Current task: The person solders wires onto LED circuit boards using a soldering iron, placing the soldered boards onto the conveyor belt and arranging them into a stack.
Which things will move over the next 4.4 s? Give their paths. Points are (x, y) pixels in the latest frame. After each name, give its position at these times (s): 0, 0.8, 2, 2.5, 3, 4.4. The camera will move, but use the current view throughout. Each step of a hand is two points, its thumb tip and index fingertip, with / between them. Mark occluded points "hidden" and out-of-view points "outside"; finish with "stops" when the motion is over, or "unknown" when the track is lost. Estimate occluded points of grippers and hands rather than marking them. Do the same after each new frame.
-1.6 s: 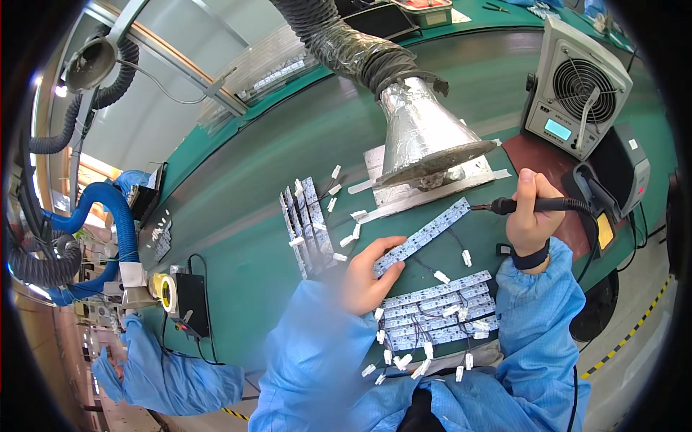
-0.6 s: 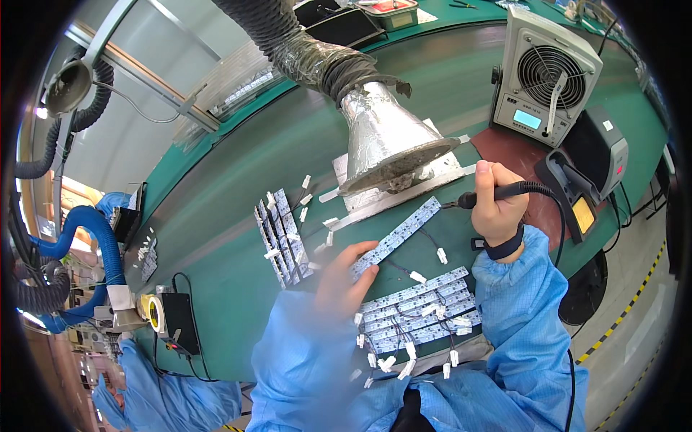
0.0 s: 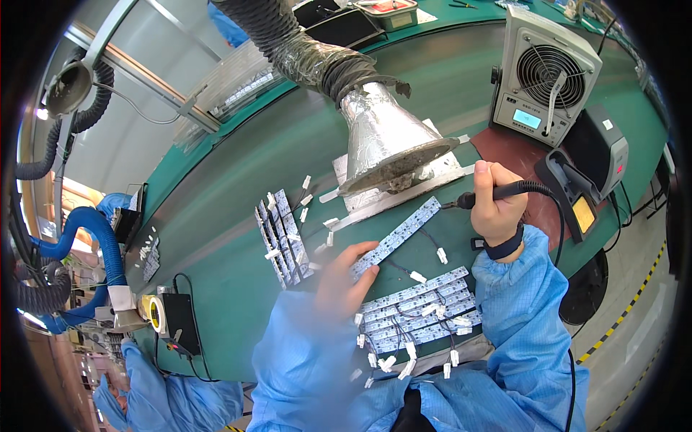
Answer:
black soldering iron: (487, 195) (499, 185) (499, 180) (498, 184) stops
LED circuit strip with wires: (397, 237) (397, 237) (393, 238) (256, 244) (264, 239) hidden
stack of wired LED circuit strips: (283, 238) (283, 238) (283, 238) (283, 238) (283, 238) (274, 151)
left hand: (374, 269)/(373, 246) (378, 272)/(373, 244) (376, 271)/(369, 243) (250, 295)/(243, 274) (276, 275)/(265, 258) (293, 176)/(268, 157)
right hand: (479, 162)/(488, 193) (497, 151)/(499, 182) (502, 148)/(498, 176) (498, 151)/(495, 181) stops

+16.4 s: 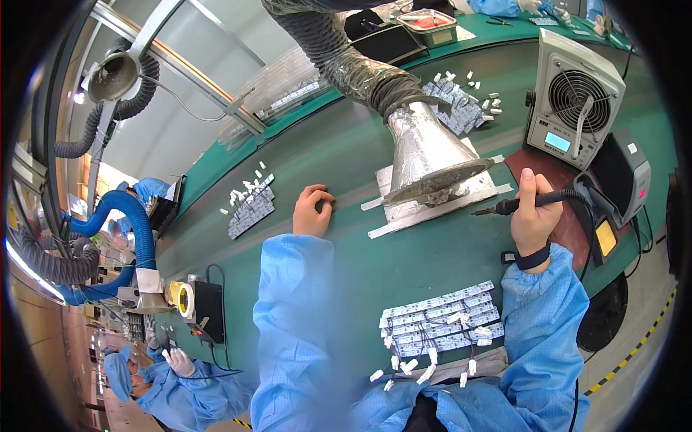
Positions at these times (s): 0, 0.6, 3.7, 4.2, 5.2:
batch of wired LED circuit strips: (252, 210) (252, 210) (252, 210) (252, 210) (299, 144)
left hand: (326, 204)/(328, 201) (325, 204)/(324, 202) (316, 195)/(310, 200) (288, 200)/(284, 203) (314, 155)/(281, 161)

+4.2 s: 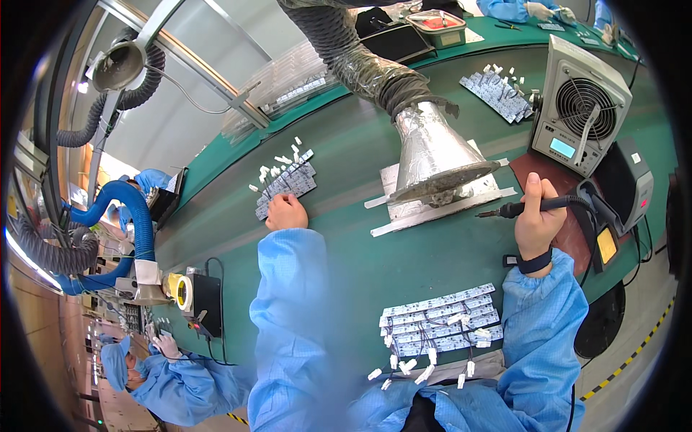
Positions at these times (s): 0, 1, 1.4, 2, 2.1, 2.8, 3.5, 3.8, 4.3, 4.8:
batch of wired LED circuit strips: (287, 185) (299, 152) (303, 150) (292, 150) (285, 150) (294, 157) (273, 176) (294, 251) (432, 271) (439, 277)
left hand: (292, 195)/(287, 198) (319, 151)/(285, 156) (322, 150)/(290, 150) (295, 154)/(286, 154) (294, 156)/(283, 157) (292, 170)/(275, 169) (270, 184)/(269, 176) (283, 278)/(286, 241) (393, 300)/(404, 264) (399, 305)/(413, 272)

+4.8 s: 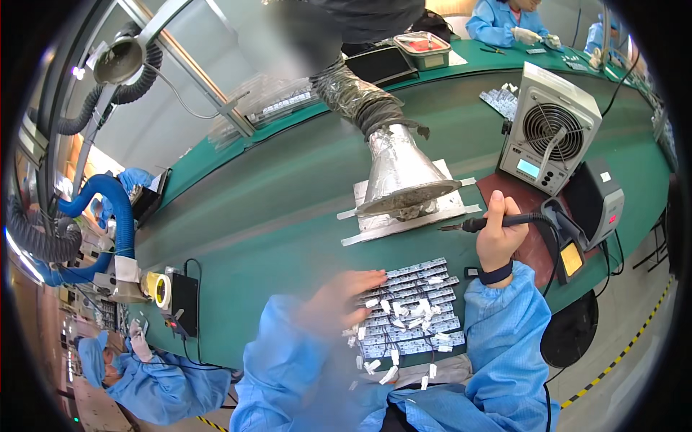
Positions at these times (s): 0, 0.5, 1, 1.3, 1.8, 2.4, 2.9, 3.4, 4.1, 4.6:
black soldering iron: (491, 222) (482, 238) (478, 252) (444, 276) (429, 283) (426, 283) (425, 282) (463, 262) (458, 258) (457, 257)
batch of wired LED circuit strips: (405, 285) (397, 296) stops
LED circuit strip with wires: (407, 269) (400, 272) (393, 260) stops
left hand: (367, 310)/(381, 280) (366, 287)/(362, 271) (373, 279)/(370, 265) (378, 283)/(373, 265) stops
right hand: (497, 192)/(493, 222) (492, 208)/(486, 232) (500, 226)/(492, 252) (460, 254)/(460, 271) (431, 262)/(441, 277) (428, 261)/(439, 276) (426, 261)/(438, 277) (471, 236)/(468, 258) (461, 227)/(466, 254) (460, 229)/(465, 254)

